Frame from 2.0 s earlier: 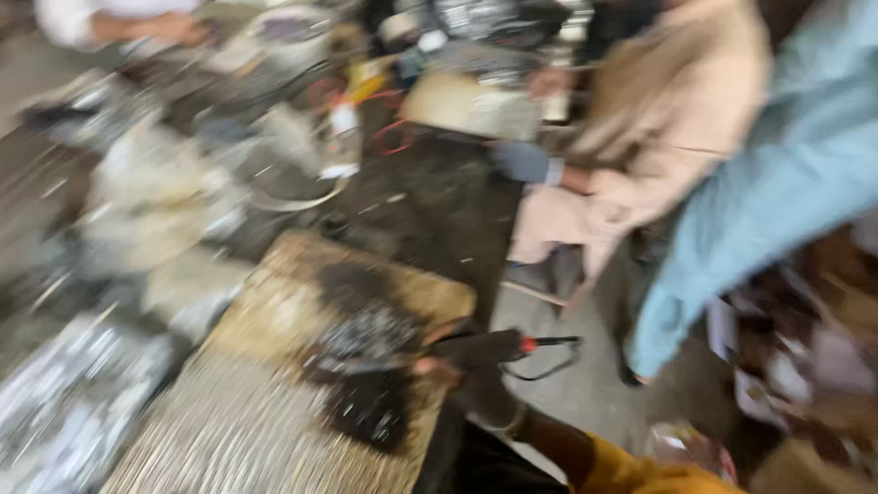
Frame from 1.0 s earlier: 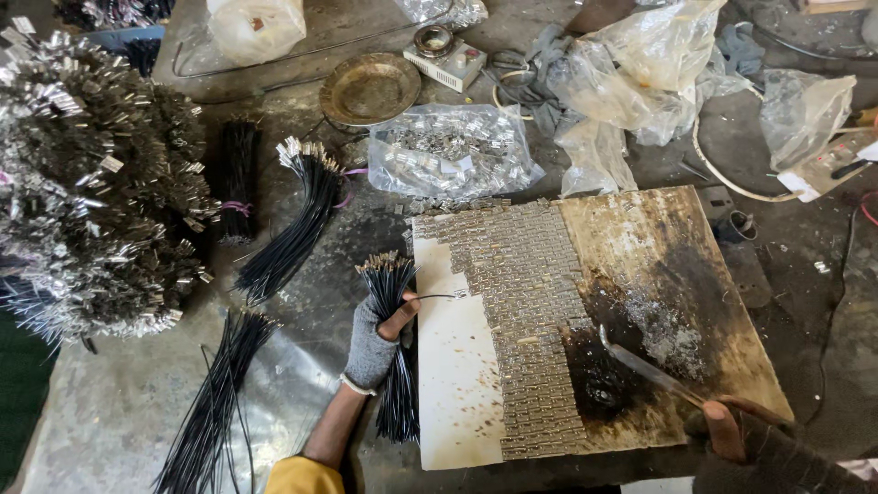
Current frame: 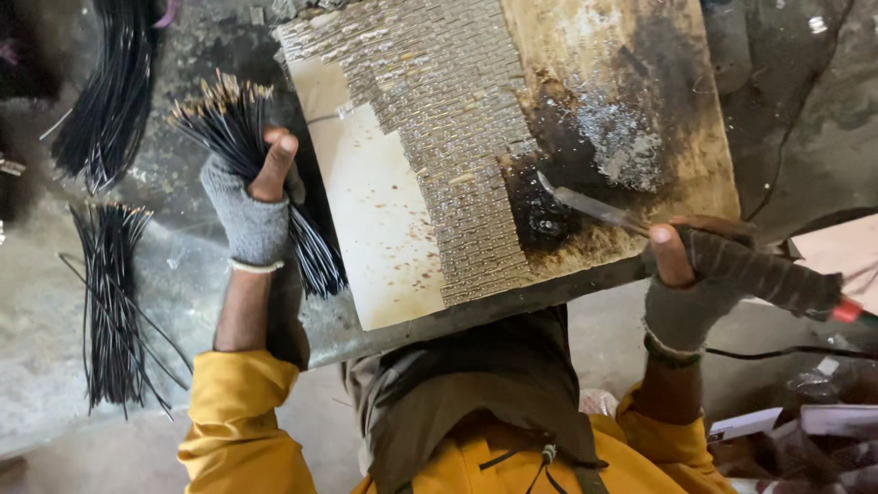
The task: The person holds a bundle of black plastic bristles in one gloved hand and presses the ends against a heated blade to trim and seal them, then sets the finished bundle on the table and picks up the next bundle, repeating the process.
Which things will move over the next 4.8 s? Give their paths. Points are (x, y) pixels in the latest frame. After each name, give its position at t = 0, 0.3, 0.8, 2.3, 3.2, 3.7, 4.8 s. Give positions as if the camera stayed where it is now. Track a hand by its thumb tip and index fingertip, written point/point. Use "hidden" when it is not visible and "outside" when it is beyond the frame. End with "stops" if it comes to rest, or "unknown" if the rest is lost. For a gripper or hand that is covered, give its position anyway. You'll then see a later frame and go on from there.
bundle of black wires: (263, 176) (234, 171) (285, 173) (296, 124) (226, 120) (248, 113) (309, 102)
soldering iron: (700, 251) (693, 241) (702, 175) (484, 14) (702, 229) (694, 223) outside
left hand: (287, 138)/(281, 143) (251, 122)/(246, 127) (283, 130)/(270, 118) (311, 87)/(298, 86) (221, 73)/(208, 48) (241, 57)/(237, 52) (316, 71)/(297, 56)
right hand: (666, 230)/(684, 240) (654, 224)/(670, 229) (673, 167)/(677, 169) (436, 20)/outside (656, 204)/(675, 200) (681, 205)/(690, 186) (421, 8)/outside

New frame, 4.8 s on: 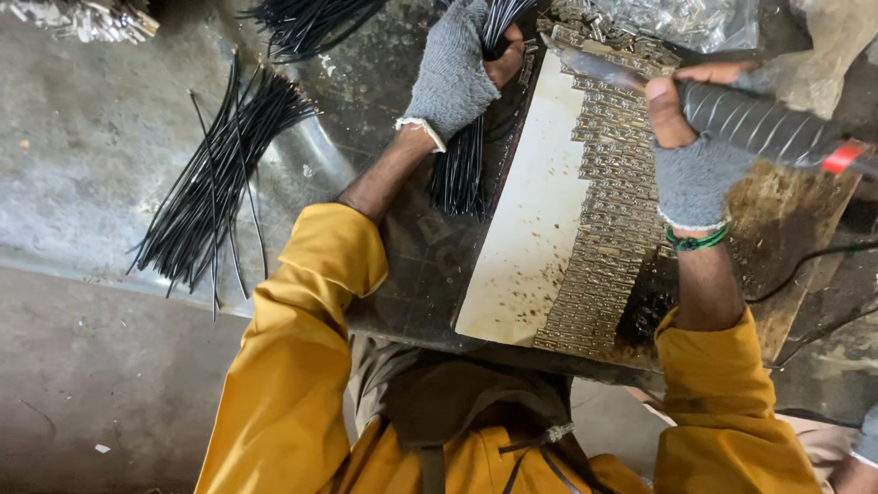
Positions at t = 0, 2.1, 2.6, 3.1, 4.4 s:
bundle of black wires: (477, 75) (468, 71) (476, 69) (477, 52) (432, 65)
soldering iron: (707, 107) (728, 83) (719, 76) (784, 116) (758, 367)
left hand: (503, 54)/(499, 30) (511, 25)/(499, 28) (516, 24)/(507, 22) (516, 17)/outside (485, 32)/(457, 38)
right hand: (658, 84)/(690, 77) (689, 87)/(716, 67) (678, 68)/(725, 26) (728, 110)/(755, 97) (726, 334)/(744, 345)

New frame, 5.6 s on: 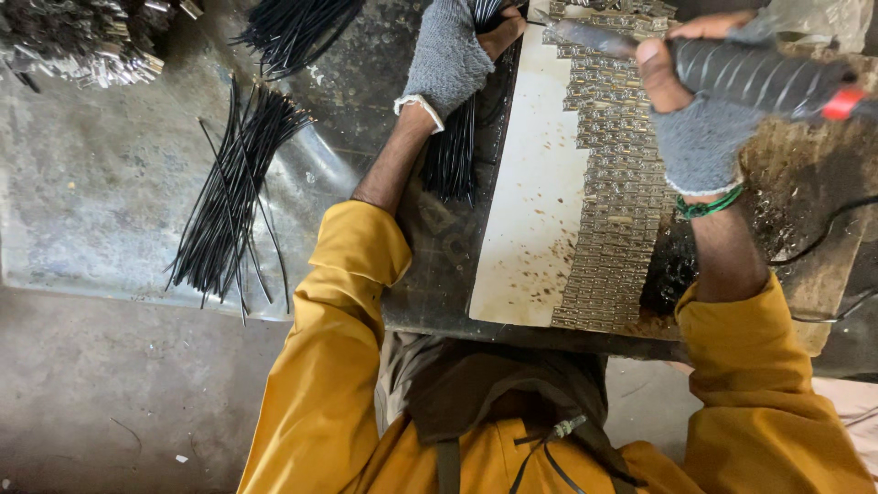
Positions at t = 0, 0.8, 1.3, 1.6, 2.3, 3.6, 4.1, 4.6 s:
bundle of black wires: (466, 66) (456, 44) (405, 30) (428, 46) (466, 67) (399, 8) (423, 26) (462, 47)
soldering iron: (700, 66) (819, 193) (739, 331) (762, 328) (718, 70) (765, 323) (795, 321) (745, 63)
left hand: (521, 18)/(508, 15) (500, 5)/(491, 0) outside outside (511, 26)/(499, 20) outside outside outside
right hand: (655, 50)/(689, 37) (787, 197)/(793, 194) (710, 305)/(729, 314) (731, 292)/(745, 299) (668, 53)/(707, 42) (734, 293)/(757, 298) (756, 280)/(767, 292) (695, 45)/(742, 28)

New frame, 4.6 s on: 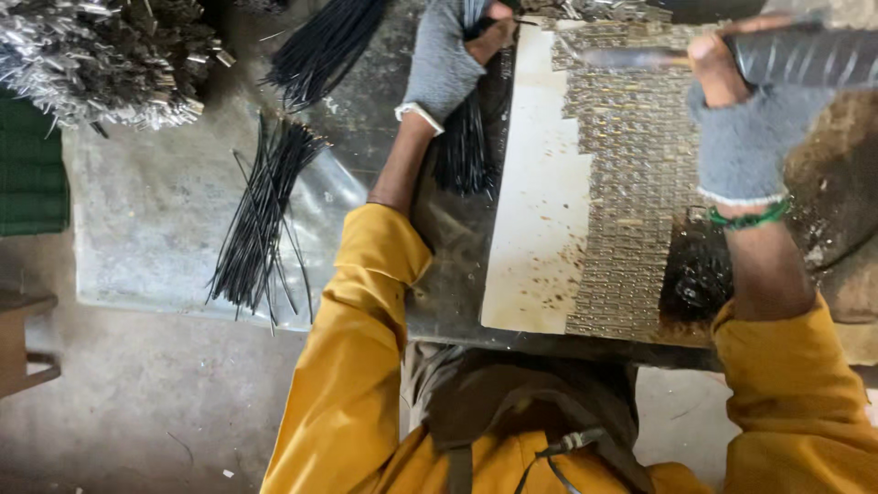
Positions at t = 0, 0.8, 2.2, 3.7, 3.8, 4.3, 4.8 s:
bundle of black wires: (469, 69) (473, 66) (473, 101) (473, 92) (468, 95) (414, 55) (437, 77)
soldering iron: (755, 58) (766, 18) (814, 184) (846, 174) outside (792, 327) (812, 328)
left hand: (506, 19)/(498, 19) (520, 24)/(504, 20) (515, 68)/(502, 58) (510, 64)/(504, 57) (502, 59)/(496, 51) (430, 3)/outside (446, 12)/(441, 25)
right hand: (700, 45)/(748, 24) (709, 27)/(751, 1) (761, 166)/(794, 163) (831, 187)/(849, 172) (819, 240)/(838, 232) (759, 294)/(776, 302) (772, 297)/(788, 304)

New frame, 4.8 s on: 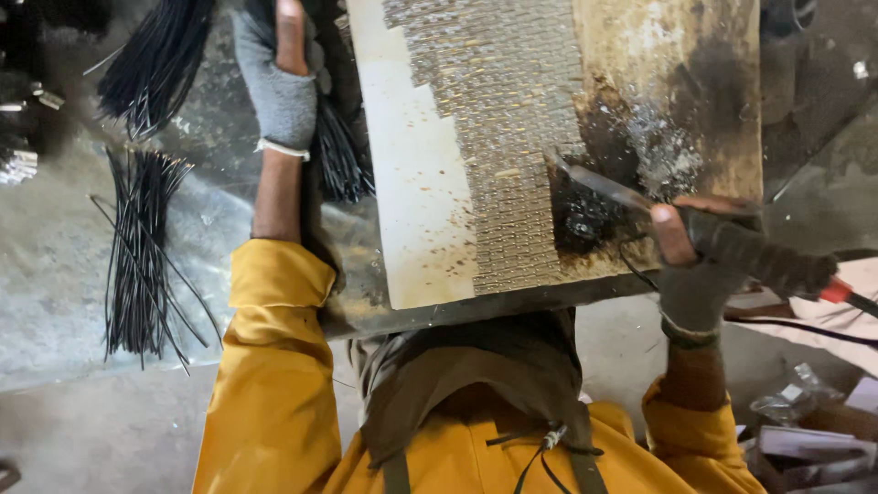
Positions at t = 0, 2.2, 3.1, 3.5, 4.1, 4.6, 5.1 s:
bundle of black wires: (305, 75) (353, 65) (269, 51) (311, 71) (339, 72) (346, 75) (350, 72)
soldering iron: (707, 233) (739, 110) (738, 229) (768, 223) (701, 57) outside outside
left hand: (290, 8)/(292, 21) (369, 25)/(350, 25) outside (330, 18)/(320, 21) (361, 20)/(353, 23) (373, 27)/(359, 23) (374, 23)/(355, 21)
right hand: (667, 213)/(683, 217) (710, 108)/(714, 93) (704, 193)/(734, 201) (796, 207)/(797, 193) (652, 46)/(665, 36) outside (519, 2)/outside

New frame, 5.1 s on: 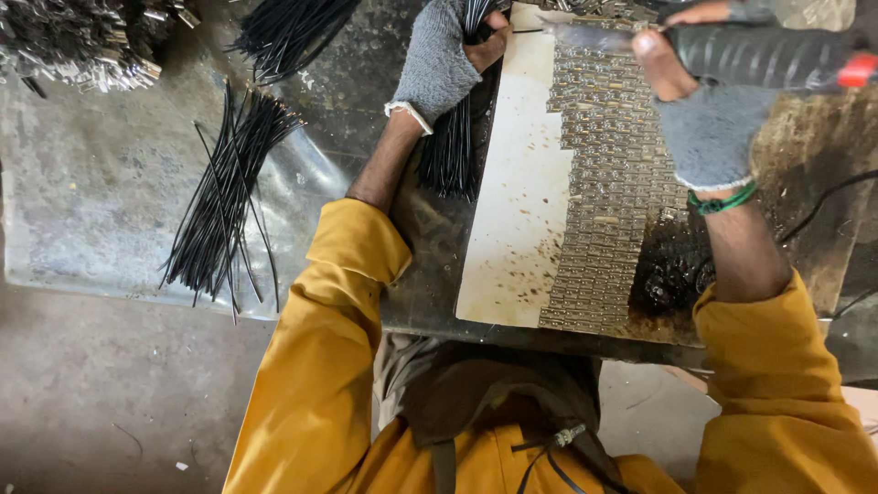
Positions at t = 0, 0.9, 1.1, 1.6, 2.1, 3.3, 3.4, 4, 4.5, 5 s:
bundle of black wires: (461, 69) (397, 37) (412, 47) (459, 60) (480, 68) (458, 47) (438, 40) (428, 57) (446, 65) (457, 72)
soldering iron: (697, 51) (816, 308) (819, 312) (870, 210) (744, 40) (850, 246) (857, 293) (841, 306) (858, 315) (801, 149)
left hand: (502, 30)/(484, 22) outside outside (494, 26)/(488, 0) (519, 35)/(513, 21) (490, 8)/outside (452, 6)/outside (464, 5)/(453, 3) (492, 26)/(479, 22) (507, 36)/(491, 27)
right hand: (661, 57)/(692, 37) (782, 277)/(798, 282) (784, 283)/(805, 288) (808, 179)/(834, 182) (698, 29)/(736, 16) (810, 233)/(822, 238) (823, 261)/(830, 271) (803, 275)/(825, 288) (835, 289)/(844, 304) (758, 135)/(819, 126)

